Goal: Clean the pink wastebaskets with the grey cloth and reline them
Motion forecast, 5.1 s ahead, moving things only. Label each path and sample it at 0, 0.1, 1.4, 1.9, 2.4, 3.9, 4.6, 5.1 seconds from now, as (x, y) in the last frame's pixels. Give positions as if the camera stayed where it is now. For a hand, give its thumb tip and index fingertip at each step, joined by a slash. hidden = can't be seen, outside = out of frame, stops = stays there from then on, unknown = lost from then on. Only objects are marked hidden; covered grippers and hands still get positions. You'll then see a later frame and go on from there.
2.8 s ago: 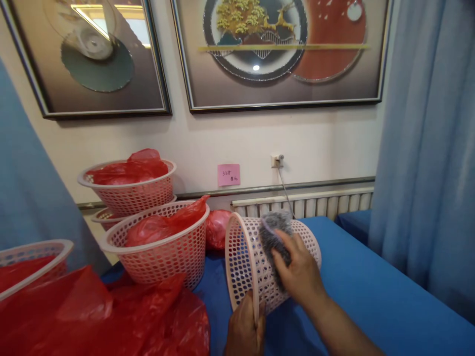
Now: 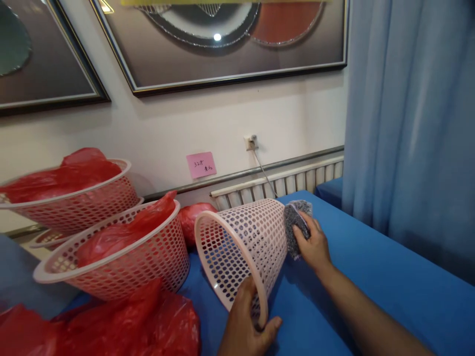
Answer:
pink perforated wastebasket: (243, 248) (241, 248) (255, 249) (256, 257) (264, 245) hidden (270, 247) (264, 246)
grey cloth: (296, 225) (283, 232) (275, 239) (293, 234) (267, 280) (264, 275) (316, 214) (301, 226)
right hand: (297, 227)/(298, 213) (286, 247)/(284, 227) (287, 258)/(282, 237) (296, 243)/(296, 222) (280, 320)/(265, 308) (284, 313)/(265, 295) (312, 221)/(315, 207) (305, 238)/(303, 221)

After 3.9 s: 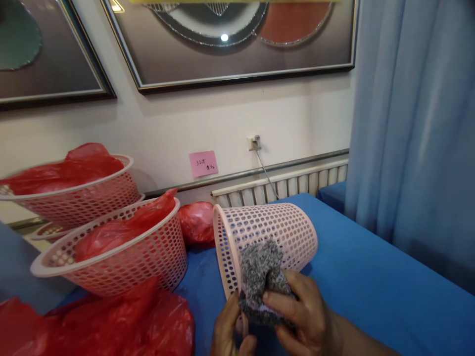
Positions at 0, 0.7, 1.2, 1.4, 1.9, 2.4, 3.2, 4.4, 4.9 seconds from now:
pink perforated wastebasket: hidden (270, 250) (264, 249) (263, 248) (262, 248) (263, 255) (264, 252) hidden (230, 257)
grey cloth: (263, 279) (320, 219) (303, 230) (322, 222) (261, 284) (277, 281) (288, 224) (290, 207) (272, 252)
right hand: (282, 320)/(264, 300) (315, 226)/(319, 211) (307, 242)/(306, 225) (321, 219)/(325, 212) (282, 319)/(258, 306) (285, 315)/(269, 301) (299, 234)/(292, 218) (296, 227)/(285, 214) (288, 277)/(269, 263)

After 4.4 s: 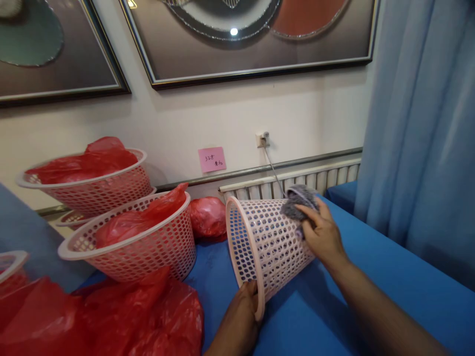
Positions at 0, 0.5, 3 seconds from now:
pink perforated wastebasket: hidden (239, 251) (269, 254)
grey cloth: (300, 205) (281, 248) (298, 234)
right hand: (305, 225)/(294, 211) (296, 273)/(277, 259) (306, 260)/(298, 243)

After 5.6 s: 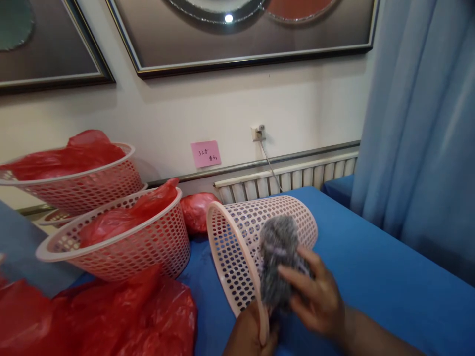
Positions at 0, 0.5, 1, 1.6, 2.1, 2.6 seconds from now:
pink perforated wastebasket: hidden (259, 252) (254, 248) (249, 243) (253, 243) (255, 240)
grey cloth: (281, 259) (289, 255) (311, 224) (304, 231) (273, 258) (271, 265)
right hand: (297, 284)/(280, 268) (300, 282)/(290, 260) (308, 225)/(314, 211) (301, 231)/(309, 216) (288, 292)/(273, 261) (279, 297)/(265, 280)

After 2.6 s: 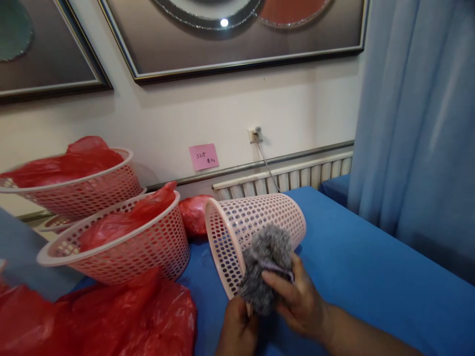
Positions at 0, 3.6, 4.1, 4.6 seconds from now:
pink perforated wastebasket: (252, 241) (269, 250) (266, 239) (238, 236)
grey cloth: (267, 265) (312, 220) (322, 217) (304, 227)
left hand: (264, 300)/(267, 285) (278, 305)/(284, 283) (260, 288)/(263, 281) (209, 252)/(184, 238)
right hand: (276, 296)/(261, 280) (316, 236)/(314, 210) (323, 217)/(321, 205) (307, 228)/(303, 213)

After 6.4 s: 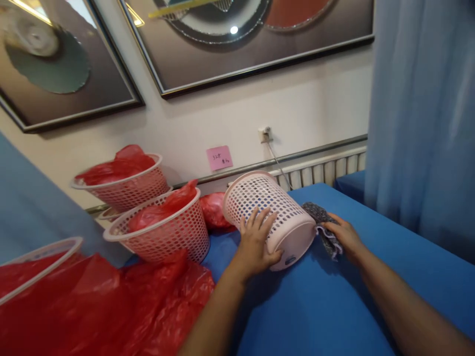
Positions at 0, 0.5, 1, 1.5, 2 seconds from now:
pink perforated wastebasket: (269, 218) (266, 212) (262, 201) (245, 212) (244, 212)
grey cloth: (324, 226) (319, 221) (325, 219) (304, 247) (295, 224)
left hand: (279, 254)/(278, 216) (270, 244)/(264, 216) (251, 224)/(243, 210) (235, 219)/(227, 207) (253, 217)/(250, 206)
right hand: (320, 225)/(317, 216) (318, 221)/(322, 210) (322, 217)/(330, 207) (307, 250)/(295, 234) (293, 220)/(293, 210)

